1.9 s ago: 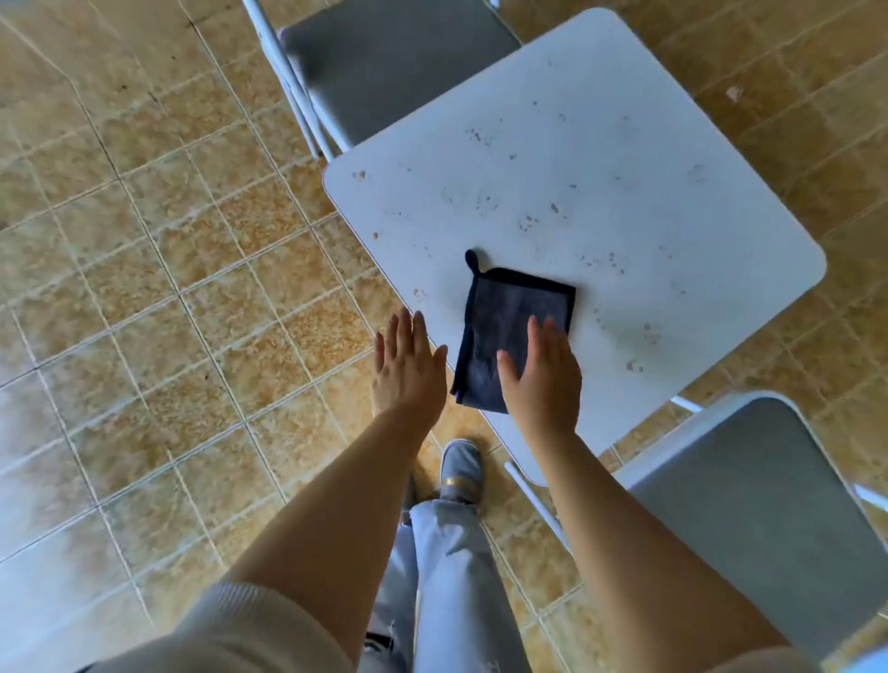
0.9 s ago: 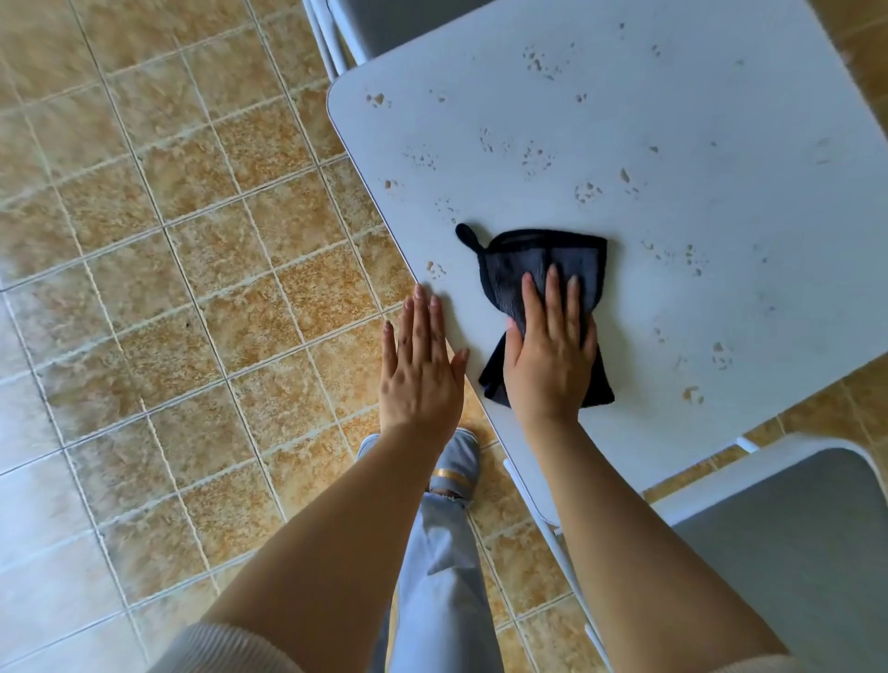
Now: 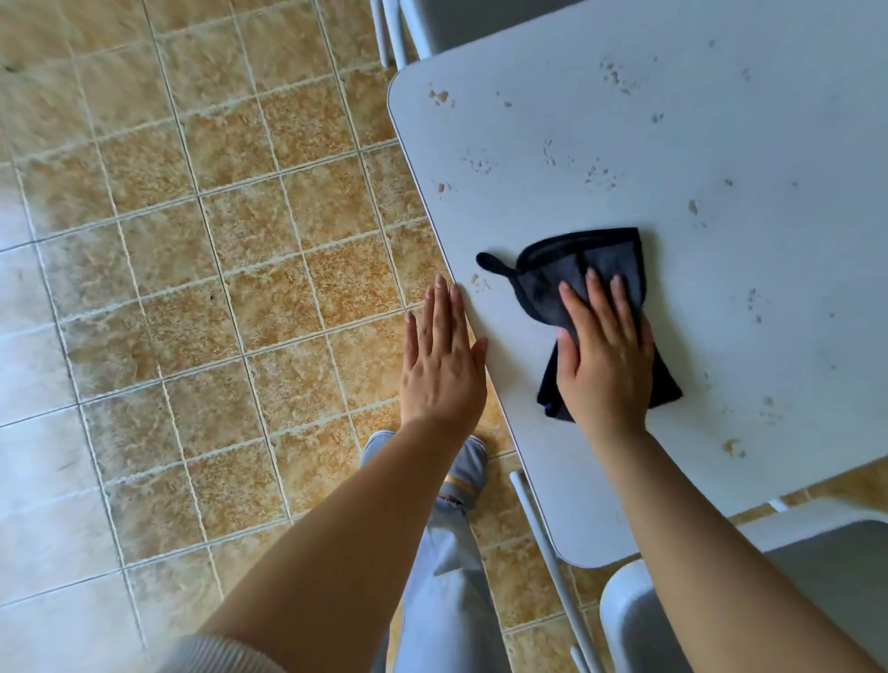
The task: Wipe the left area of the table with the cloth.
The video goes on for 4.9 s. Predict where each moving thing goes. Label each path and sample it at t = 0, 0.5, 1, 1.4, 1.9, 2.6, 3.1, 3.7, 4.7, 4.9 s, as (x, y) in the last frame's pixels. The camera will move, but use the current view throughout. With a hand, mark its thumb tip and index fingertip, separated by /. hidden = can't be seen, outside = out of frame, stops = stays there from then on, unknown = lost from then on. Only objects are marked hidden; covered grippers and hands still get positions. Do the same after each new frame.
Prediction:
dark gray cloth with loop: (594, 319) (563, 326) (553, 274) (594, 232) (559, 205) (566, 180) (604, 215) (596, 182) (528, 127) (525, 200)
left hand: (475, 334)/(443, 286) (463, 322)/(432, 278) (455, 278)/(431, 227) (449, 266)/(424, 212) (445, 261)/(419, 211) (463, 313)/(434, 268) (456, 269)/(426, 219) (432, 191)/(407, 140) stops
right hand: (565, 317)/(572, 276) (534, 342)/(527, 300) (524, 287)/(539, 246) (550, 220)/(576, 188) (532, 204)/(541, 171) (528, 189)/(524, 151) (573, 217)/(580, 181) (566, 174)/(583, 145) (488, 128)/(497, 94) (494, 204)/(499, 168)

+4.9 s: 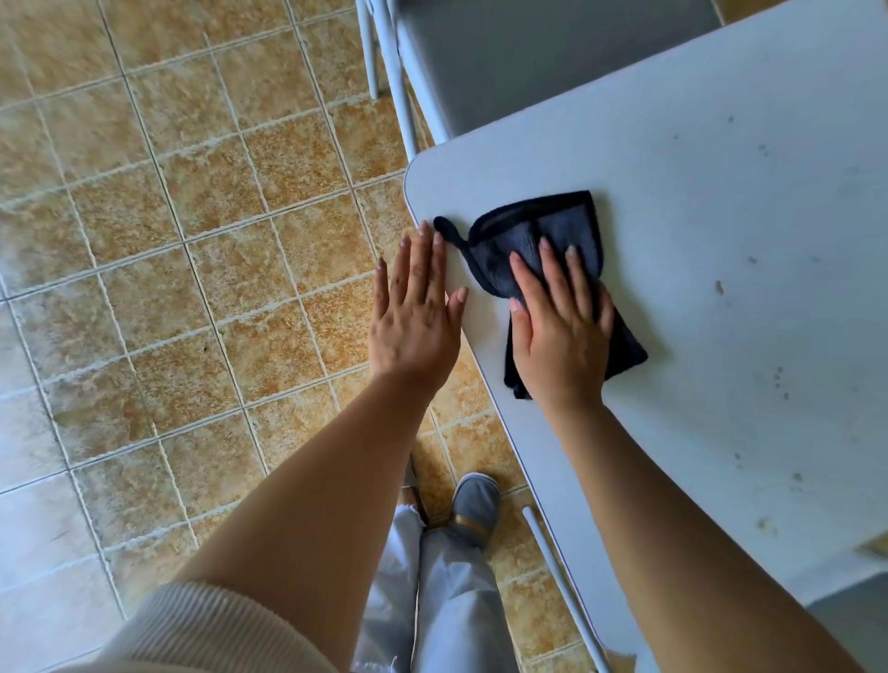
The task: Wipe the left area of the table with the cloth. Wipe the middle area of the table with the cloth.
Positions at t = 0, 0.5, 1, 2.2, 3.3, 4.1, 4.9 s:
dark gray cloth with loop: (555, 290) (563, 208) (619, 384) (664, 532) (883, 476) (841, 424) (775, 511)
left hand: (455, 285)/(427, 233) (452, 294)/(421, 240) (521, 335)/(498, 279) (616, 396)/(600, 339) (651, 399)/(651, 348) (650, 399)/(647, 347) (593, 359)/(595, 307)
right hand: (523, 295)/(526, 256) (519, 212)/(533, 177) (587, 379)/(597, 342) (631, 525)/(651, 488) (854, 447)/(883, 426) (804, 401)/(833, 379) (752, 485)/(783, 466)

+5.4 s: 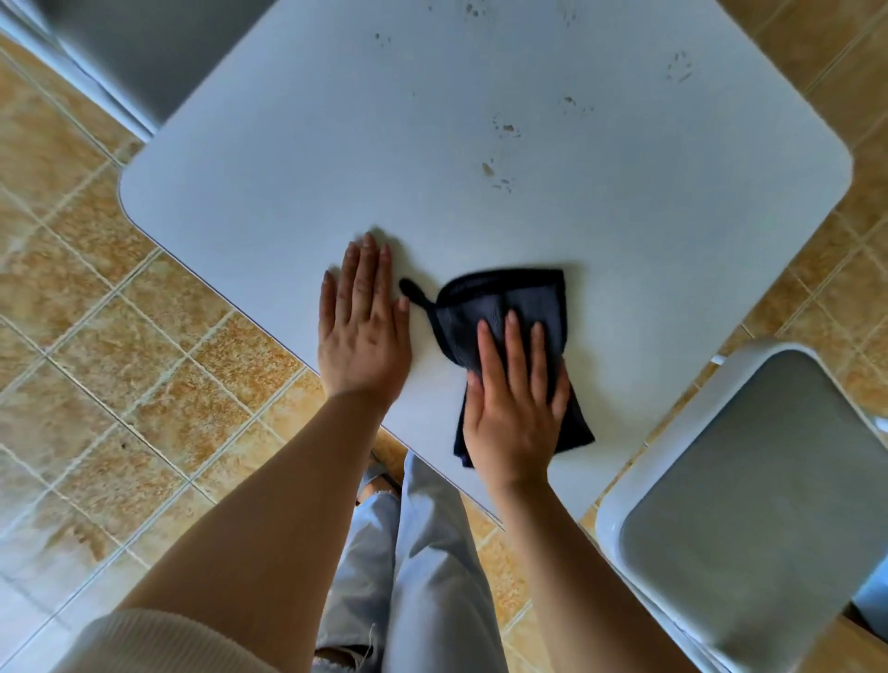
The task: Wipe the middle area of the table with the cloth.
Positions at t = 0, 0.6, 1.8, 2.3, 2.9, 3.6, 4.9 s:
dark gray cloth with loop: (512, 362) (563, 149) (588, 157) (483, 220) (480, 277) (519, 326) (534, 223)
left hand: (393, 295)/(369, 245) (377, 184)/(343, 141) (374, 189)/(344, 139) (374, 207)/(346, 157) (357, 295)/(330, 248) (400, 292)/(381, 243) (309, 254)/(267, 211)
right hand: (481, 368)/(496, 325) (529, 142)/(552, 108) (559, 153)/(579, 117) (458, 234)/(470, 191) (450, 287)/(468, 248) (491, 323)/(515, 288) (493, 213)/(512, 176)

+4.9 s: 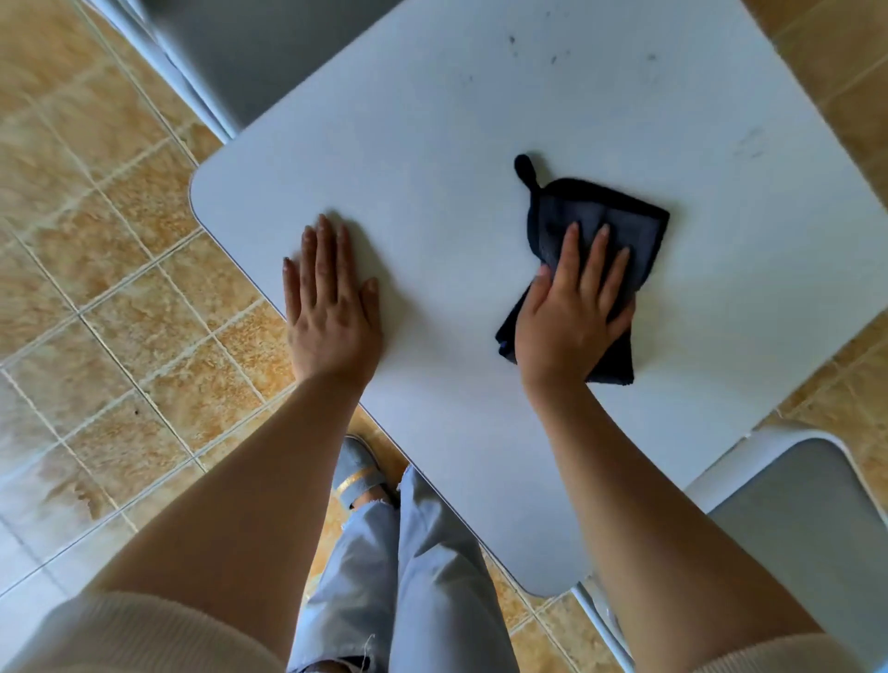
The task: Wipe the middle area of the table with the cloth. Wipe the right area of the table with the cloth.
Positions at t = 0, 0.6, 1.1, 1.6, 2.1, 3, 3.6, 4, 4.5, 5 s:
dark gray cloth with loop: (584, 278) (518, 301) (380, 274) (545, 278) (573, 250) (593, 132) (574, 146) outside (603, 59) (476, 27)
left hand: (360, 276)/(327, 228) (337, 289)/(305, 241) (282, 286)/(241, 244) (353, 251)/(321, 204) (383, 150)/(347, 106) (381, 153)/(348, 108) (380, 154)/(348, 107) (380, 154)/(348, 107) (382, 155)/(350, 107) (377, 152)/(343, 109)
right hand: (544, 261)/(569, 228) (488, 292)/(501, 253) (348, 292)/(347, 244) (509, 264)/(526, 226) (545, 252)/(559, 212) (564, 124)/(580, 84) (553, 146)/(562, 102) outside (570, 62)/(579, 20) (442, 43)/outside

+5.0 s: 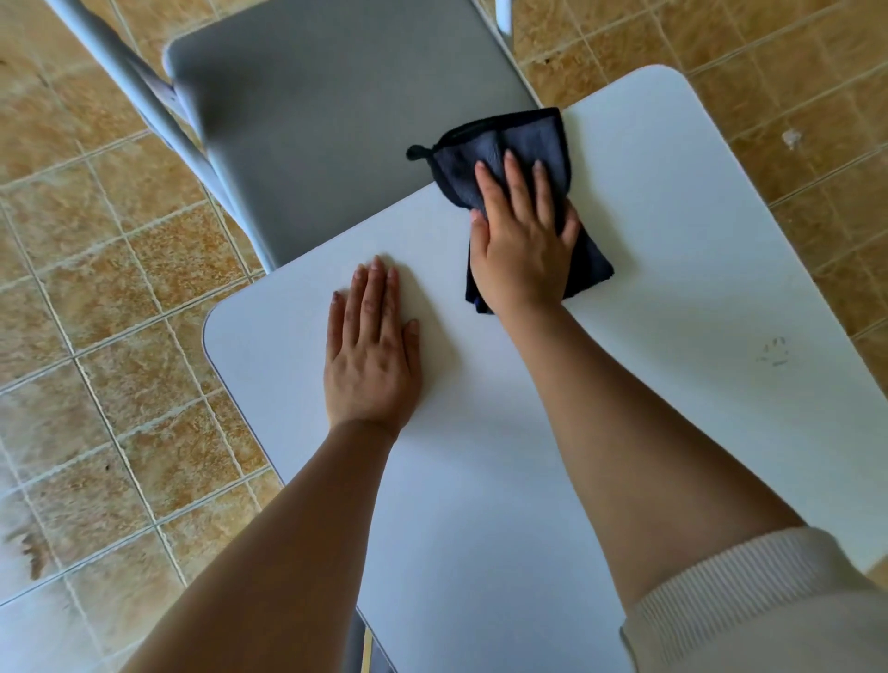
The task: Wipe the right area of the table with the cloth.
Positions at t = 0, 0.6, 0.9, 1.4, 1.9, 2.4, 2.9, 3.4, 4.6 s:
dark gray cloth with loop: (516, 207) (465, 382) (541, 308) (423, 364) (520, 358) (542, 483) (521, 368) (621, 268) (369, 419)
left hand: (399, 317)/(373, 269) (312, 375)/(279, 326) (313, 375)/(281, 325) (311, 376)/(278, 328) (314, 376)/(280, 327) (387, 360)/(354, 310) (383, 360)/(352, 309) (386, 358)/(356, 309) (276, 457)/(238, 409)
right hand: (481, 216)/(487, 176) (448, 385)/(450, 342) (501, 301)/(525, 261) (395, 374)/(404, 329) (487, 352)/(513, 315) (514, 475)/(532, 429) (488, 371)/(500, 327) (586, 259)/(611, 221) (339, 439)/(340, 391)

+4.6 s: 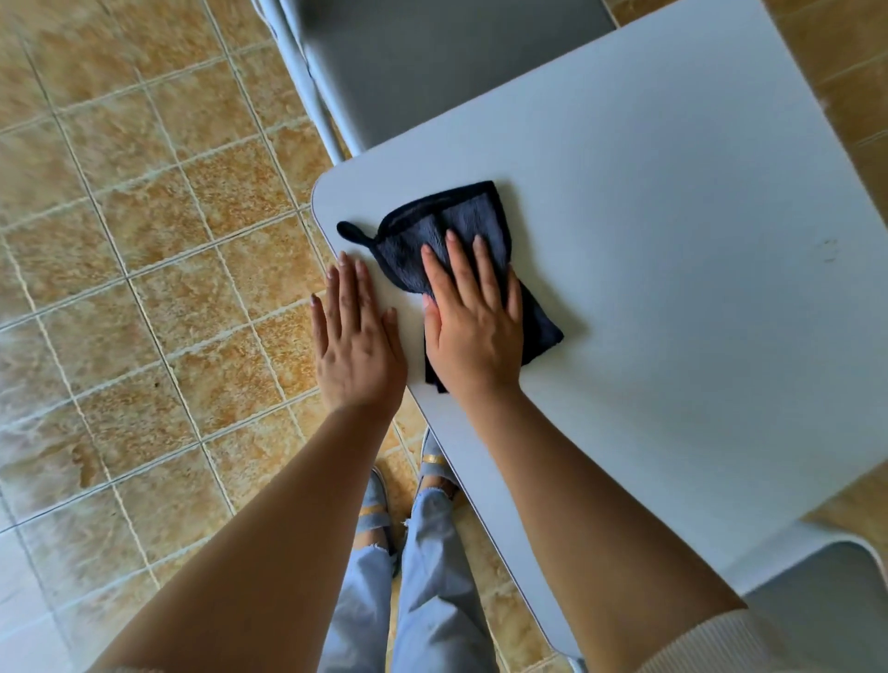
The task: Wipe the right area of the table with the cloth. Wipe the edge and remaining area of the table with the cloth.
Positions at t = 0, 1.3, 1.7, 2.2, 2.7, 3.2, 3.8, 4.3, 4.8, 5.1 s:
dark gray cloth with loop: (463, 282) (751, 476) (722, 414) (858, 374) (867, 437) outside (790, 356) outside (832, 380) (876, 285)
left hand: (382, 307)/(348, 263) (571, 360)/(560, 309) (650, 323)/(639, 270) (703, 300)/(698, 248) (703, 296)/(699, 247) (700, 296)/(696, 246) (695, 254)/(686, 206) (670, 234)/(667, 182) stops
right hand: (436, 298)/(438, 255) (725, 456)/(759, 435) (695, 402)/(727, 374) (826, 350)/(859, 332) (844, 417)/(871, 399) (853, 290)/(879, 268) (769, 345)/(791, 318) outside (811, 359)/(834, 335) (851, 266)/(883, 246)

